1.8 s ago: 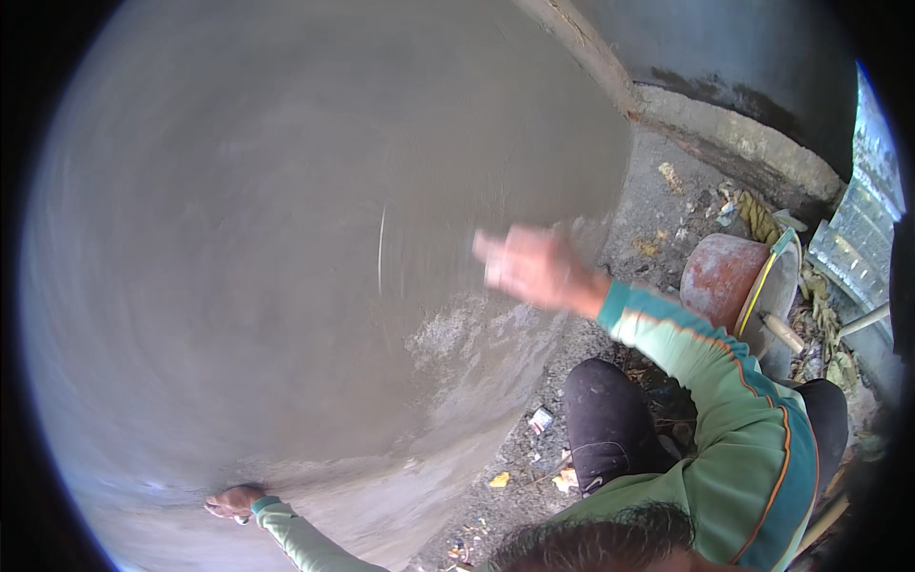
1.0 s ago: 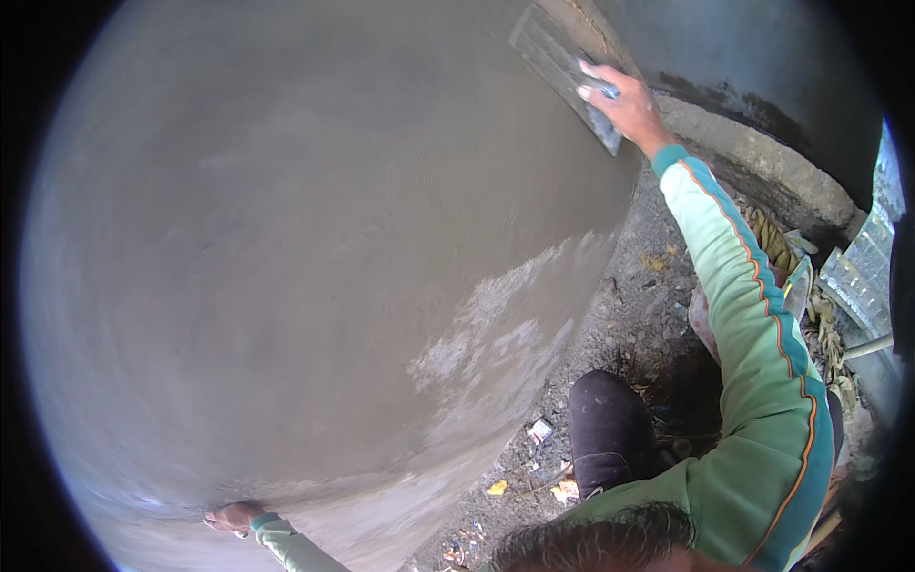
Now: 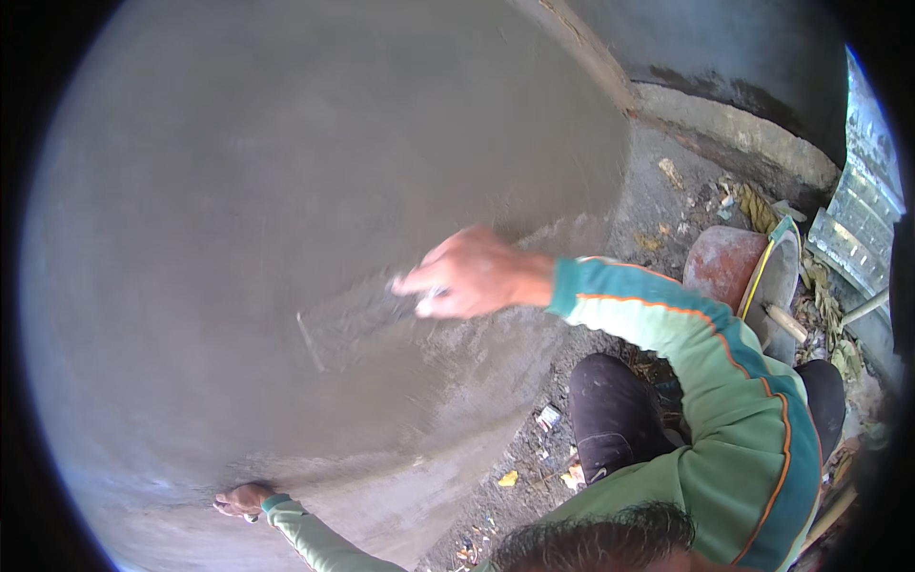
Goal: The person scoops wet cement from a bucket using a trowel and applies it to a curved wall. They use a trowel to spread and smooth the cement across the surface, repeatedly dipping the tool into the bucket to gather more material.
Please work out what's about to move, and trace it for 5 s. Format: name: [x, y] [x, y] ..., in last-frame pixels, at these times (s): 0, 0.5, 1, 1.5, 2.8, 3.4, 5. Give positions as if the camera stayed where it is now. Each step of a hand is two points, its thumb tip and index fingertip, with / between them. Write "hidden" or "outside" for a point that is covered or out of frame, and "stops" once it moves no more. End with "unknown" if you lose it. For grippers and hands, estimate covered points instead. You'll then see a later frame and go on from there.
rectangular metal plastering trowel: [389, 312] [387, 153] outside [560, 70] [380, 35] [422, 281] [322, 248]
right hand: [425, 285]/[403, 258] [436, 146]/[418, 119] outside [569, 79]/[570, 57] [390, 60]/[378, 37] [447, 255]/[419, 233] [341, 202]/[312, 178]

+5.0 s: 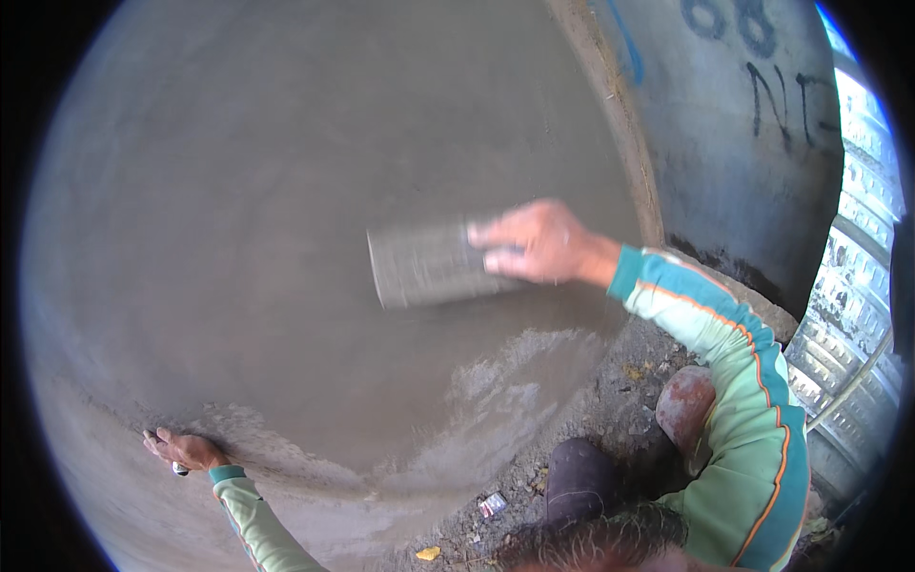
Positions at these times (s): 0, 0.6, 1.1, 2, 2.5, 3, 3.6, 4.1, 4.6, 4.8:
rectangular metal plastering trowel: [455, 260] [569, 70] [619, 221] outside [555, 8] [599, 141] [607, 125] [513, 204] [473, 319] [565, 162]
right hand: [493, 237]/[477, 208] [564, 61]/[574, 50] [621, 227]/[628, 213] outside outside [609, 143]/[615, 125] [606, 123]/[607, 107] [528, 224]/[526, 191] [498, 329]/[492, 293] [547, 132]/[552, 112]

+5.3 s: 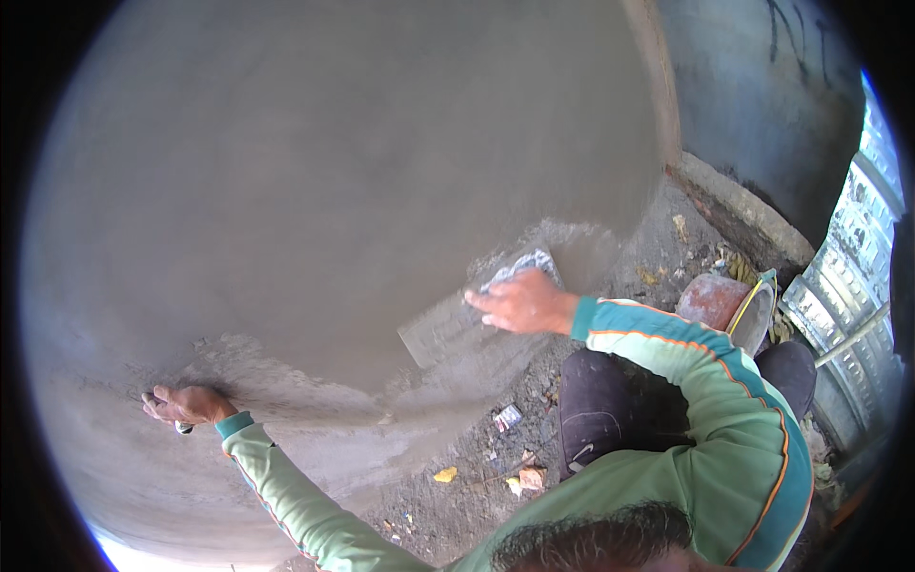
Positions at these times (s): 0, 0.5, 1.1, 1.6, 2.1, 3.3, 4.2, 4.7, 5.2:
rectangular metal plastering trowel: [475, 310] [471, 49] [424, 55] [433, 205] [414, 257] [540, 176] [504, 235] [588, 125] [595, 262]
right hand: [486, 310]/[469, 279] [451, 34]/[456, 7] [449, 84]/[453, 42] [464, 191]/[447, 148] [440, 267]/[420, 234] [554, 203]/[553, 175] [512, 262]/[520, 230] [592, 135]/[603, 127] [603, 252]/[602, 253]

